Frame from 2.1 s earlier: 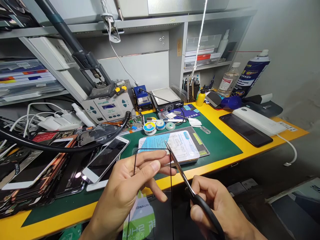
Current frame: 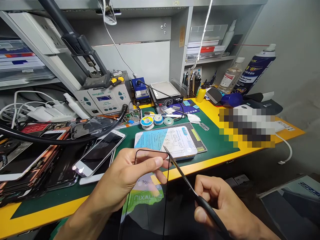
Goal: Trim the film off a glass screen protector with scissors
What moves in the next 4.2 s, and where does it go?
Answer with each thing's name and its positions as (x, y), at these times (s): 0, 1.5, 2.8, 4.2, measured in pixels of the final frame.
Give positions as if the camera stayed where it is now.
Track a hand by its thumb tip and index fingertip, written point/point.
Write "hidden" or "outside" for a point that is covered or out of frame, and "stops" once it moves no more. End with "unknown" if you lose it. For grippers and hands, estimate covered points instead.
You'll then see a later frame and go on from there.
black-handled scissors: (194, 193) (202, 198) (200, 197) (205, 204)
black-edged glass screen protector: (146, 197) (143, 201) (146, 203) (134, 209)
left hand: (168, 159)/(169, 160) (170, 169)/(173, 176) (173, 171)/(175, 179) (168, 184)/(170, 192)
right hand: (189, 224)/(205, 205) (201, 228)/(215, 206) (197, 224)/(210, 205) (207, 232)/(223, 211)

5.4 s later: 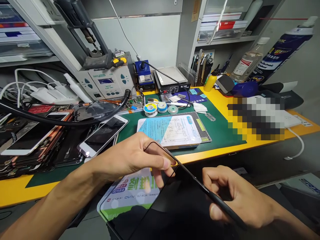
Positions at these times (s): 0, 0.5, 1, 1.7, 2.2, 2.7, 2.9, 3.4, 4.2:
black-handled scissors: (206, 191) (206, 192) (205, 192) (206, 194) (205, 193) (203, 192) (205, 192) (214, 166) (215, 164)
black-edged glass screen protector: (138, 189) (137, 188) (136, 188) (136, 190) (137, 190) (137, 191) (139, 189) (155, 155) (165, 149)
left hand: (173, 168)/(174, 175) (172, 168)/(173, 175) (171, 169)/(172, 176) (173, 173)/(176, 179) (172, 173)/(175, 181) (172, 174)/(175, 181) (176, 171)/(177, 179) (194, 143)/(195, 148) (198, 133)/(195, 140)
right hand: (205, 217)/(219, 197) (206, 218)/(220, 199) (204, 214)/(221, 199) (206, 220)/(223, 202) (205, 218)/(223, 202) (202, 216)/(221, 202) (205, 218)/(221, 200) (210, 182)/(223, 175) (209, 177)/(223, 173)

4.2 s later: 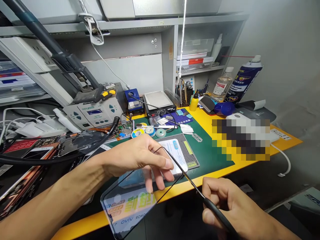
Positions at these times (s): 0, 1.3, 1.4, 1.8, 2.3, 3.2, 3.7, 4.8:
black-handled scissors: (202, 197) (201, 193) (200, 194) (201, 194) (200, 196) (198, 195) (197, 192) (217, 139)
black-edged glass screen protector: (142, 191) (147, 197) (147, 198) (149, 201) (149, 203) (147, 206) (148, 204) (136, 160)
left hand: (175, 169)/(175, 174) (180, 176)/(179, 185) (180, 176)/(180, 185) (183, 180)/(183, 190) (184, 180)/(184, 190) (183, 183)/(183, 194) (185, 182)/(185, 190) (167, 159)/(165, 163)
right hand: (196, 218)/(213, 208) (195, 216)/(209, 206) (194, 213)/(208, 206) (197, 220)/(209, 206) (194, 219)/(207, 208) (193, 221)/(205, 206) (193, 211)/(203, 201) (219, 146)/(230, 144)

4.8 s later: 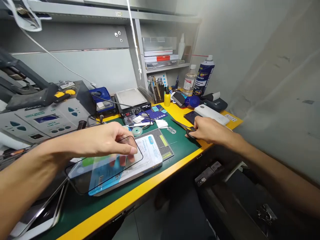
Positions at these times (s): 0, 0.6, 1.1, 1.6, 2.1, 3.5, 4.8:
black-handled scissors: (187, 129) (188, 132) (187, 134) (185, 137) stops
black-edged glass screen protector: (104, 163) (80, 180) (71, 186) hidden hidden outside outside
left hand: (139, 155)/(139, 159) (116, 167)/(119, 167) (114, 165)/(116, 168) outside unknown
right hand: (190, 134)/(198, 132) (191, 137)/(200, 134) (174, 148)/(173, 147) (157, 220)/(168, 214) outside (125, 215)/(125, 215) (141, 198)/(143, 202)

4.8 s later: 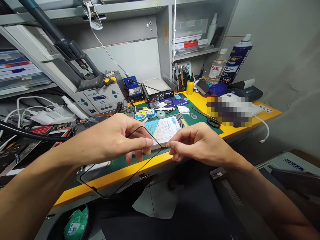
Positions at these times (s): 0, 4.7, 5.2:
black-edged glass screen protector: (122, 162) (132, 164) (139, 158)
left hand: (156, 144)/(149, 153) (140, 148)/(150, 141) (144, 142)/(155, 137)

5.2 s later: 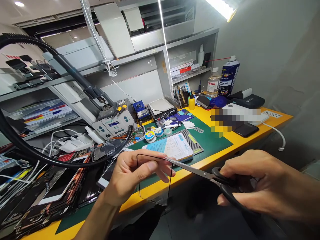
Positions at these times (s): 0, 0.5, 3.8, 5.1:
black-edged glass screen protector: (154, 179) (157, 170) (156, 176) (157, 175)
left hand: (157, 164)/(166, 159) (159, 157)/(168, 152) (158, 166)/(166, 160) (159, 165)/(168, 159)

